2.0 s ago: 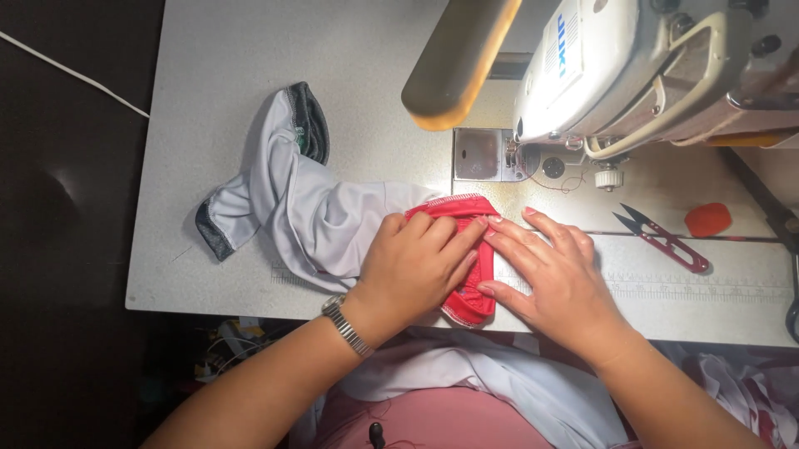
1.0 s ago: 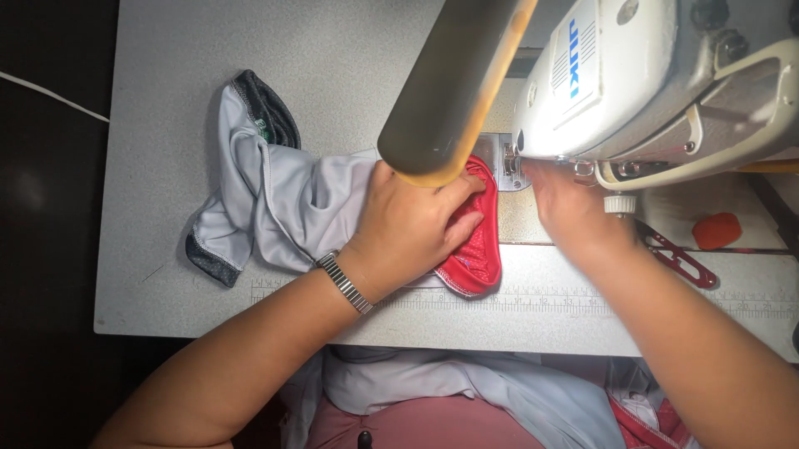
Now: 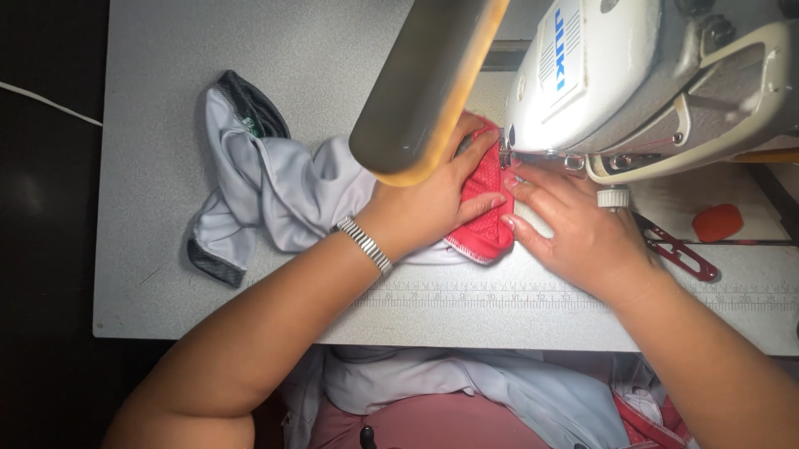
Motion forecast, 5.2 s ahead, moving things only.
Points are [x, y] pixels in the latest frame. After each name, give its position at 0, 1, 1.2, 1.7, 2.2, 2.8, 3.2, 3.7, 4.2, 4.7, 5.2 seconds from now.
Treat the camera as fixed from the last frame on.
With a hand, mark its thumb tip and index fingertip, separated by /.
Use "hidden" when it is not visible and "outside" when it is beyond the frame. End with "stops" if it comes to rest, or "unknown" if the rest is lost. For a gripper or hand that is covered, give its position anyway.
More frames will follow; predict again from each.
grey jersey with red collar and dark cuffs: [340, 190] [331, 178] [332, 179] [333, 177] [336, 175] [351, 172] [350, 170] [353, 169] [354, 175] stops
left hand: [499, 198]/[498, 136] [489, 226]/[500, 182] [489, 229]/[500, 185] [491, 225]/[502, 186] [516, 271]/[499, 196] [512, 275]/[511, 202] [512, 269]/[504, 207] [511, 260]/[502, 198] [518, 246]/[499, 240] [505, 230]/[506, 254] [486, 209]/[513, 187]
right hand: [506, 219]/[506, 189] [504, 210]/[508, 175] [507, 211]/[508, 177] [500, 206]/[504, 172] [513, 208]/[510, 175] [529, 229]/[526, 227] [533, 222]/[530, 221] [524, 213]/[525, 212] [549, 189]/[556, 167] [614, 189]/[643, 110] [527, 241]/[534, 229]

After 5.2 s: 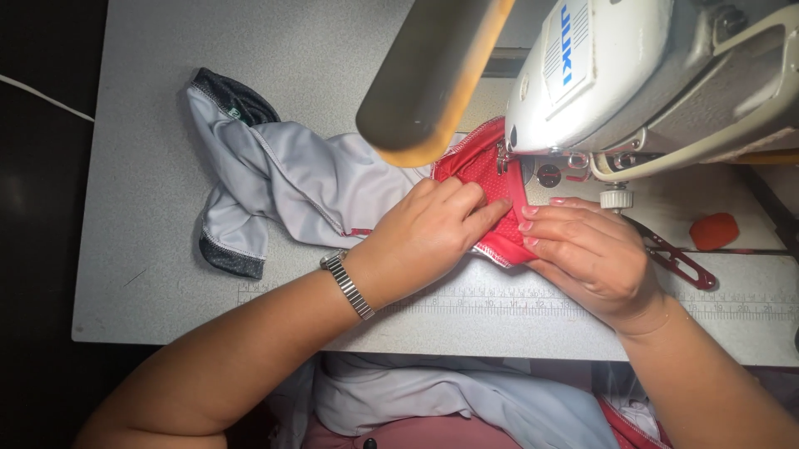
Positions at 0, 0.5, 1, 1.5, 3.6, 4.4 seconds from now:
left hand: [479, 225]/[506, 203] [495, 269]/[502, 228] [500, 249]/[488, 221] [486, 235]/[506, 226] [506, 243]/[492, 257] [482, 261]/[502, 221]
right hand: [520, 258]/[527, 247] [511, 257]/[518, 249] [513, 226]/[510, 221] [514, 253]/[518, 247] [654, 156]/[664, 139] [514, 245]/[518, 245]

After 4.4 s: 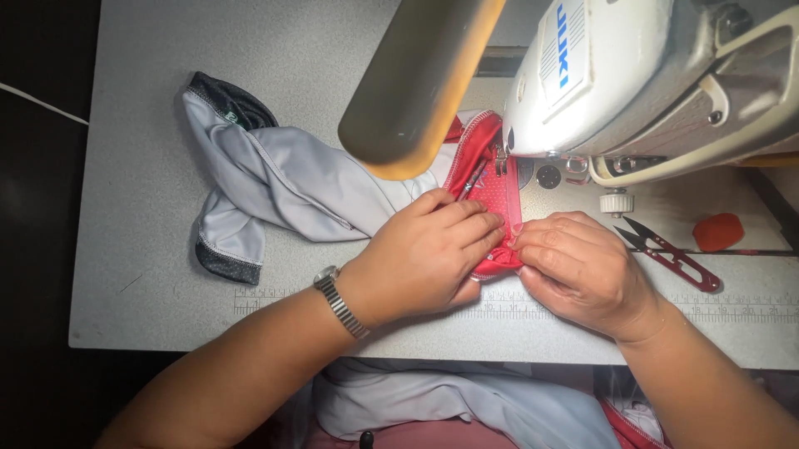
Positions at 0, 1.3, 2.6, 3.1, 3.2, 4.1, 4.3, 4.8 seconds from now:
grey jersey with red collar and dark cuffs: [335, 190] [345, 196] [346, 192] [347, 195] [346, 196] [341, 188] [339, 185] [351, 207]
left hand: [481, 271]/[501, 230] [489, 227]/[510, 212] [501, 235]/[497, 226] [486, 267]/[508, 221] [485, 258]/[498, 228] [485, 231]/[499, 191] [477, 218]/[468, 199] [490, 225]/[500, 215]
right hand: [513, 255]/[516, 255] [518, 251]/[519, 245] [514, 235]/[516, 233] [523, 242]/[526, 243] [522, 239]/[525, 241] [521, 208]/[517, 207] [520, 202]/[516, 200] [517, 243]/[519, 239]

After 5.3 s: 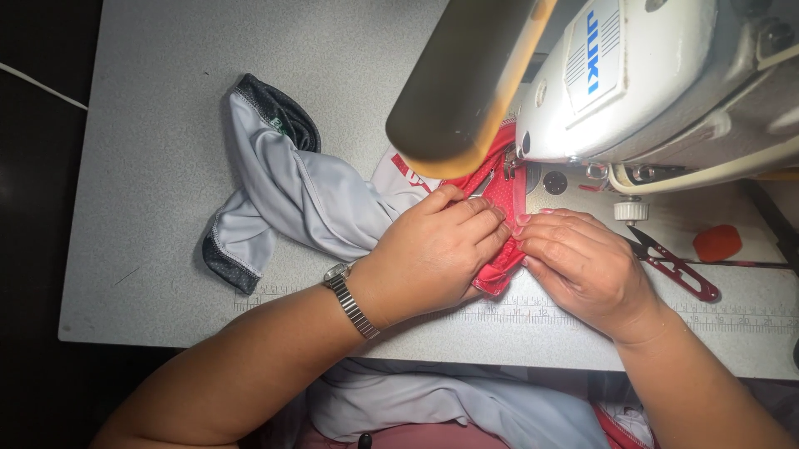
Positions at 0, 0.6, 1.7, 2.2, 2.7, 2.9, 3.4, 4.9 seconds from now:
left hand: [505, 271]/[501, 232] [502, 249]/[504, 206] [494, 275]/[505, 228] [497, 254]/[503, 210] [522, 253]/[513, 256] [499, 231]/[516, 219] [497, 267]/[502, 235] [503, 223]/[507, 214]
right hand: [525, 247]/[522, 247] [526, 224]/[519, 219] [528, 249]/[525, 248] [530, 229]/[522, 227] [525, 243]/[526, 236] [526, 251]/[524, 245] [532, 242]/[526, 243] [534, 238]/[536, 238]

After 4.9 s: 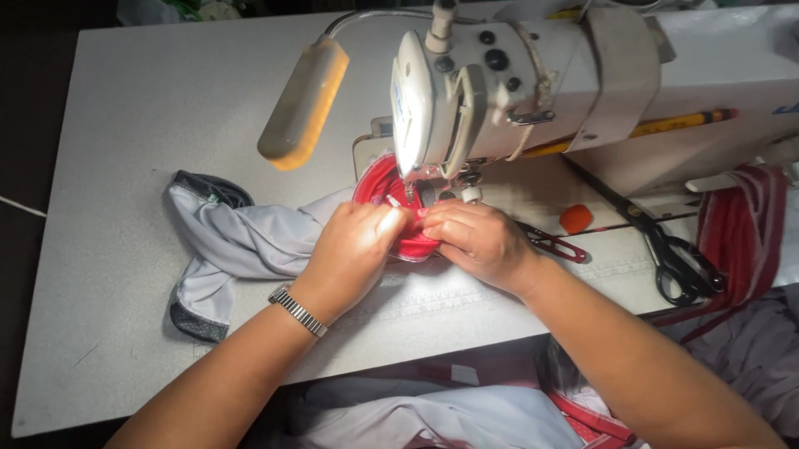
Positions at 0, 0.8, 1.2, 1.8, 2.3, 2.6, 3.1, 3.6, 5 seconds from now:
grey jersey with red collar and dark cuffs: [293, 237] [296, 240] [295, 239] [275, 235] [273, 236] [276, 236] [276, 239] [278, 240] [279, 232]
left hand: [404, 234]/[405, 227] [413, 269]/[416, 241] [412, 260]/[414, 231] [394, 270]/[402, 225] [393, 278]/[403, 229] [402, 269]/[404, 216] [410, 268]/[413, 209] [409, 269]/[408, 215] [400, 239]/[392, 201]
right hand: [427, 239]/[428, 238] [429, 249]/[432, 246] [428, 241]/[429, 239] [424, 230]/[419, 216] [415, 235]/[414, 232] [418, 232]/[412, 224] [427, 237]/[425, 227] [419, 237]/[416, 227] [438, 216]/[432, 226]

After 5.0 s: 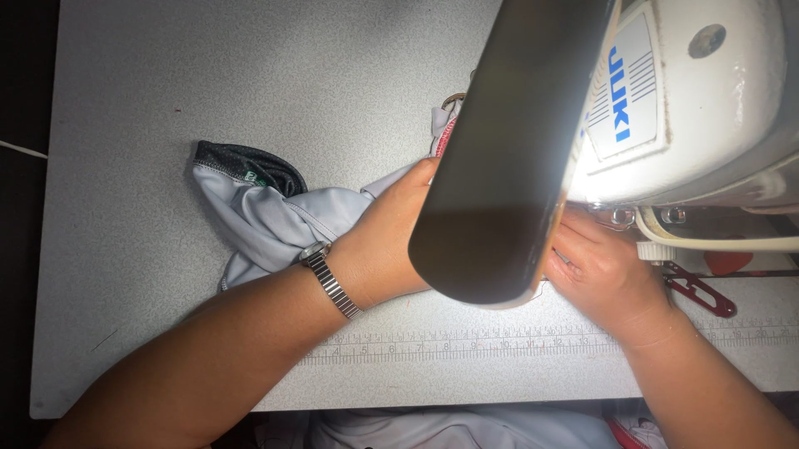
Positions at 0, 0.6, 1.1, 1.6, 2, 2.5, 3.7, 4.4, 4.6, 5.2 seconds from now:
grey jersey with red collar and dark cuffs: [337, 215] [336, 213] [335, 212] [339, 205] [482, 146] [410, 54] [402, 83] [402, 86] [399, 85] [469, 147]
left hand: [496, 251]/[493, 196] [502, 242]/[493, 194] [506, 239]/[494, 198] [456, 279]/[443, 224] [438, 114]/[439, 80] [486, 264]/[467, 230] [478, 263]/[490, 210] [489, 254]/[493, 194] [488, 257]/[490, 233] [497, 275]/[500, 220]
right hand: [550, 224]/[539, 236] [557, 226]/[539, 237] [547, 222]/[543, 242] [566, 244]/[532, 219] [493, 259]/[497, 255] [528, 251]/[532, 245] [511, 243]/[513, 220] [512, 245]/[513, 219] [511, 247]/[510, 221] [518, 256]/[516, 249]

